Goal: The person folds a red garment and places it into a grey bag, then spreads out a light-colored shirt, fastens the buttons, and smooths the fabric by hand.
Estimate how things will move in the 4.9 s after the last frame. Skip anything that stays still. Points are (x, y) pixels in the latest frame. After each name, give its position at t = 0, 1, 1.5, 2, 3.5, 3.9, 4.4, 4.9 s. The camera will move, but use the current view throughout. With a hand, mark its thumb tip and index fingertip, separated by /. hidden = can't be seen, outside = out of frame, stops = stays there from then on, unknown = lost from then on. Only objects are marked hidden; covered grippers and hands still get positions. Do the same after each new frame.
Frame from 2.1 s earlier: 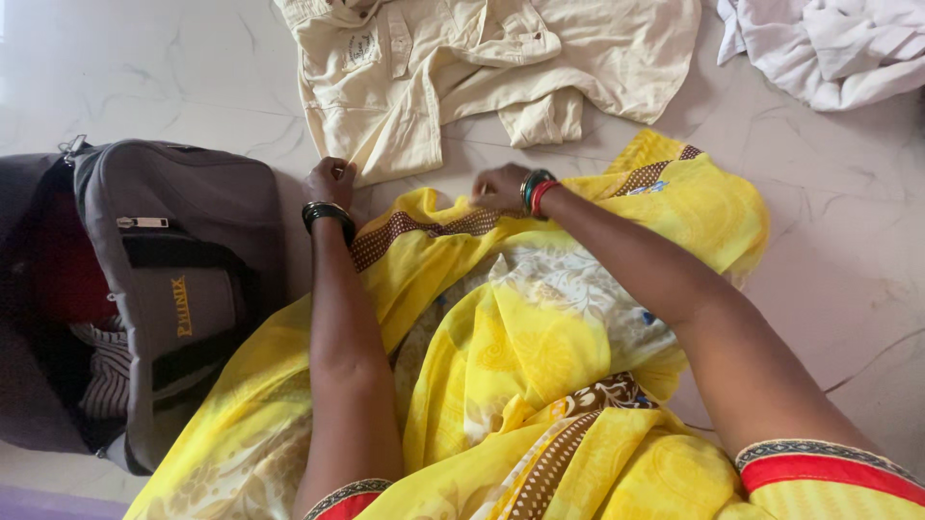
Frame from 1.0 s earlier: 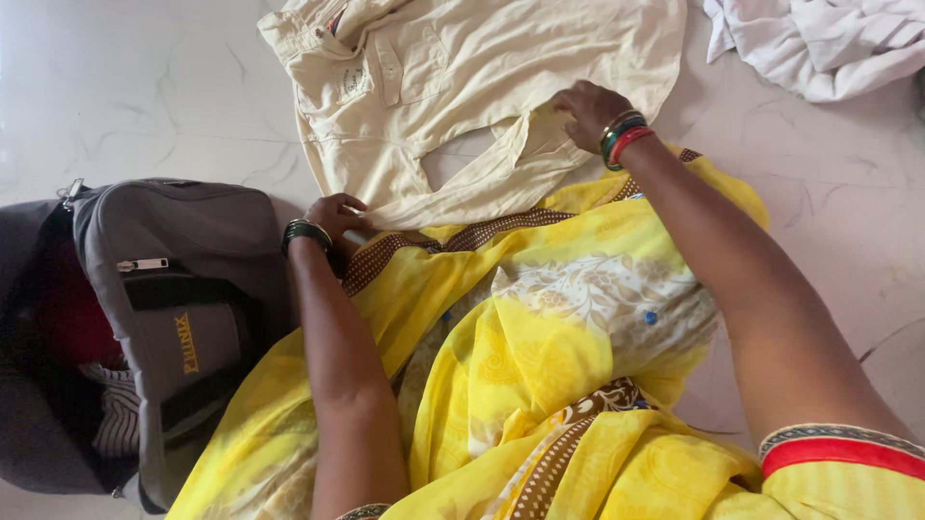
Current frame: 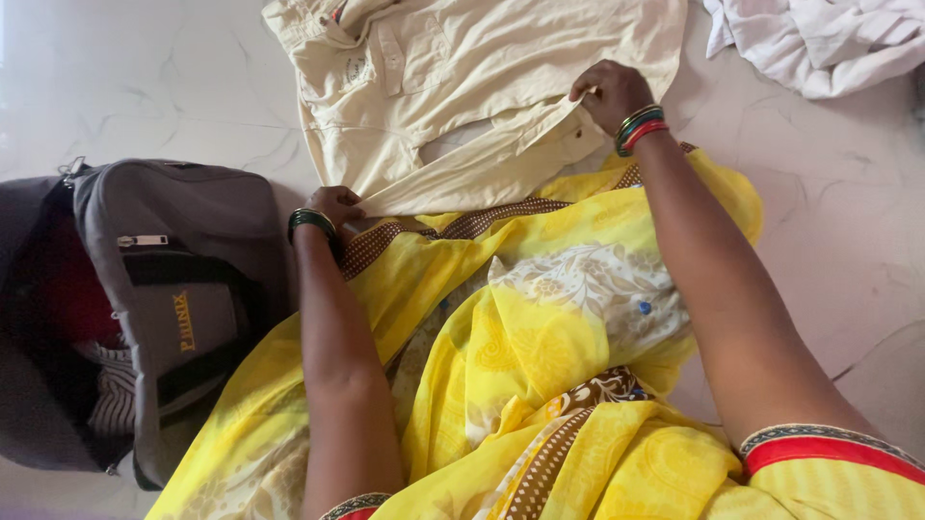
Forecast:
cream button-up shirt: (470, 75) (483, 43) (485, 43) (489, 49) stops
left hand: (361, 216)/(354, 202) (557, 101)/(552, 94) (556, 96)/(552, 96) (552, 101)/(546, 97) (554, 98)/(549, 90) (553, 103)/(550, 92) (553, 97)/(555, 99) (567, 105)/(563, 98)
right hand: (581, 100)/(575, 101) (571, 123)/(578, 109) (577, 94)/(579, 86) (572, 104)/(576, 82) (570, 109)/(572, 96) (572, 104)/(578, 84) (575, 99)/(583, 82) (570, 98)/(586, 78)

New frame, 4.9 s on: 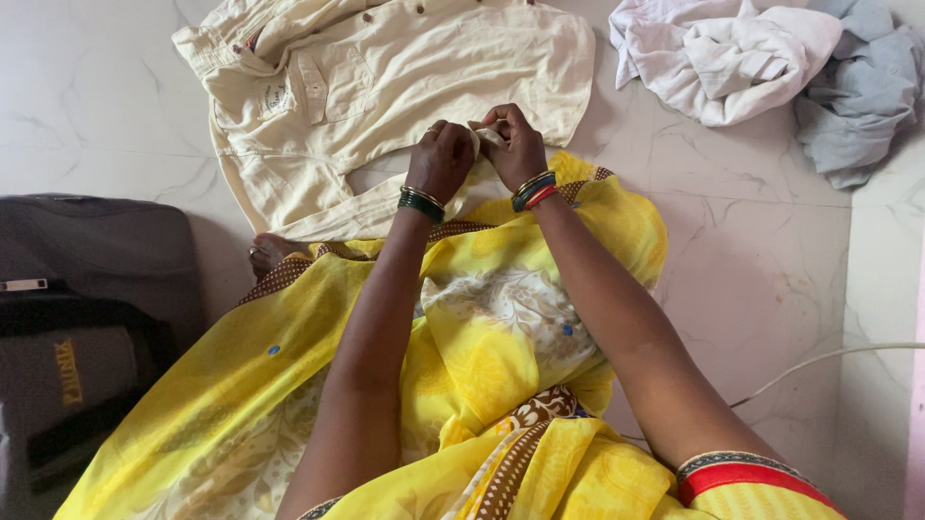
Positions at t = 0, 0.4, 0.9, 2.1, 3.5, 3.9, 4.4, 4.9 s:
right hand: (473, 138)/(487, 121) (476, 137)/(488, 118) (480, 137)/(493, 115) (476, 138)/(490, 115) (475, 146)/(486, 106) (480, 135)/(491, 113) (484, 132)/(491, 113) (492, 137)/(498, 119)

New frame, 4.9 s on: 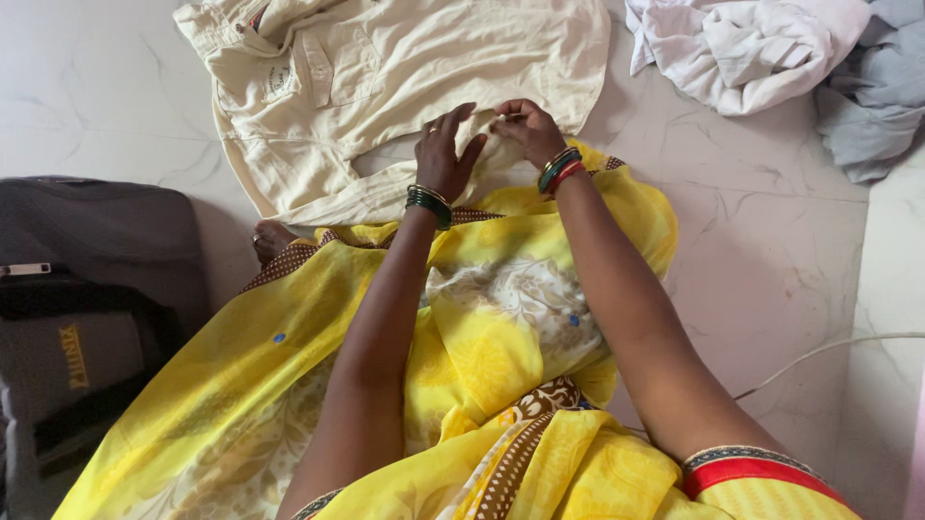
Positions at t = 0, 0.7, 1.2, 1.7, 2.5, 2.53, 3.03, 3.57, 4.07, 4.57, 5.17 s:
cream button-up shirt: (408, 69) (410, 67) (413, 90) (397, 63) (422, 124) (421, 127) (409, 117) (412, 114) (414, 148) (398, 74) (415, 141)
left hand: (478, 141)/(469, 114) (421, 207)/(393, 152) (344, 177)/(312, 148) (345, 126)/(309, 87) (387, 213)/(351, 174) (389, 213)/(355, 179) (280, 49)/(253, 13) (254, 43)/(261, 26) (253, 198)/(264, 183) (79, 71)/(82, 51) (340, 145)/(321, 101)
right hand: (498, 128)/(504, 110) (539, 161)/(542, 140) (571, 143)/(573, 140) (390, 115)/(400, 63) (540, 128)/(576, 89) (539, 133)/(577, 95) (435, 154)/(434, 110) (448, 152)/(445, 111) (478, 71)/(483, 23) unknown

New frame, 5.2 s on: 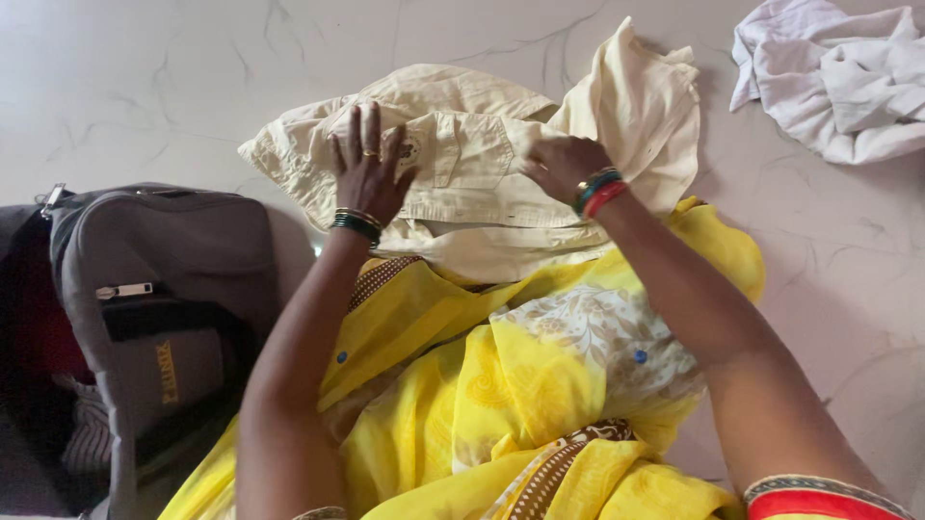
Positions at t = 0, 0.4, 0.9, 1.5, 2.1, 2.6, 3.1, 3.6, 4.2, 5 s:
cream button-up shirt: (484, 166) (484, 166) (475, 169) (470, 164) (446, 134) (466, 174) (465, 188) (486, 147) (508, 152) (485, 169)
left hand: (410, 167)/(396, 126) (423, 170)/(385, 129) (406, 168)/(376, 137) (411, 174)/(375, 140) (405, 172)/(374, 144) (456, 108)/(422, 75) (453, 128)/(443, 110) (387, 130)/(365, 90) (465, 167)/(440, 121) (330, 151)/(319, 135)
right hand: (521, 182)/(533, 170) (568, 119)/(602, 81) (643, 71)/(666, 56) (510, 90)/(505, 66) (551, 24)/(551, 19) (521, 211)/(536, 185) (494, 98)/(481, 123) (695, 28)/(679, 13) (456, 179)/(464, 134) (622, 114)/(624, 107)

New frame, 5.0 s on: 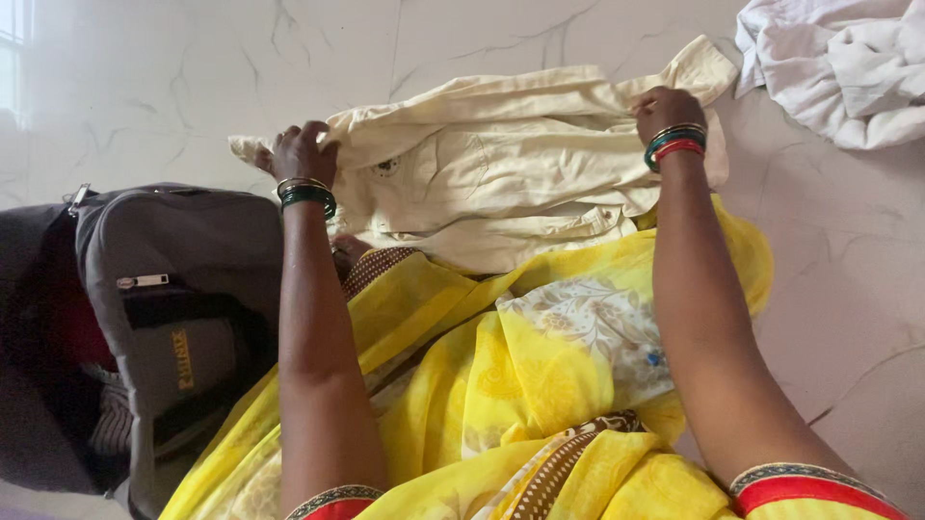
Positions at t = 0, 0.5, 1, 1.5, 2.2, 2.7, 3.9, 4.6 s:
cream button-up shirt: (491, 166) (485, 158) (440, 75) (451, 73) (476, 97) (476, 124) (485, 133) (440, 97)
left hand: (335, 149)/(324, 132) (337, 182)/(310, 141) (304, 67)/(272, 61) (370, 159)/(332, 124) (381, 198)/(369, 172) (344, 172)/(336, 168) (375, 212)/(368, 181) (178, 115)/(165, 66)
right hand: (634, 108)/(636, 101) (578, 175)/(559, 125) (551, 42)/(569, 4) (509, 211)/(495, 205) (475, 238)/(463, 209) (490, 285)/(495, 280) (668, 93)/(669, 94) (702, 120)/(703, 105)

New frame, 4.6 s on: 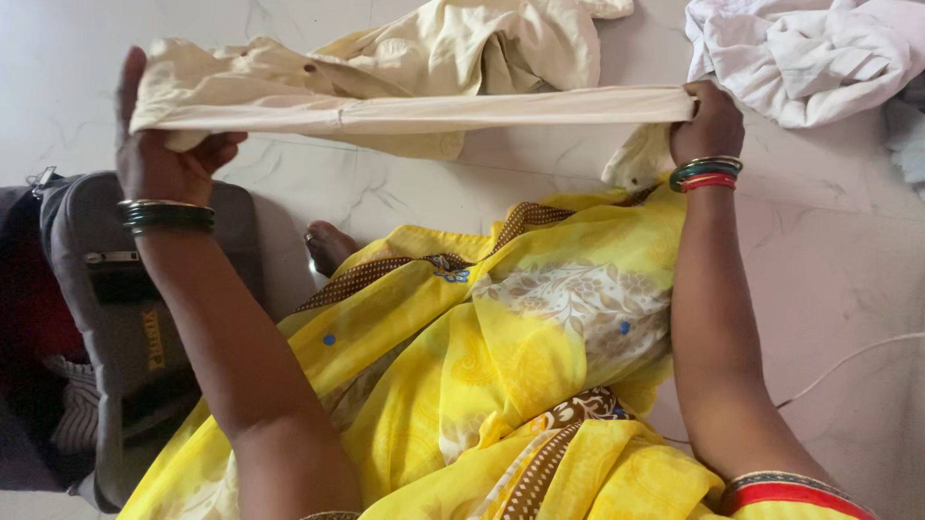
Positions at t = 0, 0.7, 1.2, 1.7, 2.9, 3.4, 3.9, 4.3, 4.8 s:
cream button-up shirt: (419, 87) (372, 180) (402, 117) (425, 67) (382, 107) (374, 107) (369, 100) (385, 129) (386, 133)
left hand: (155, 105)/(142, 56) (135, 83)/(111, 48) unknown
right hand: (678, 110)/(679, 95) (885, 9)/outside unknown

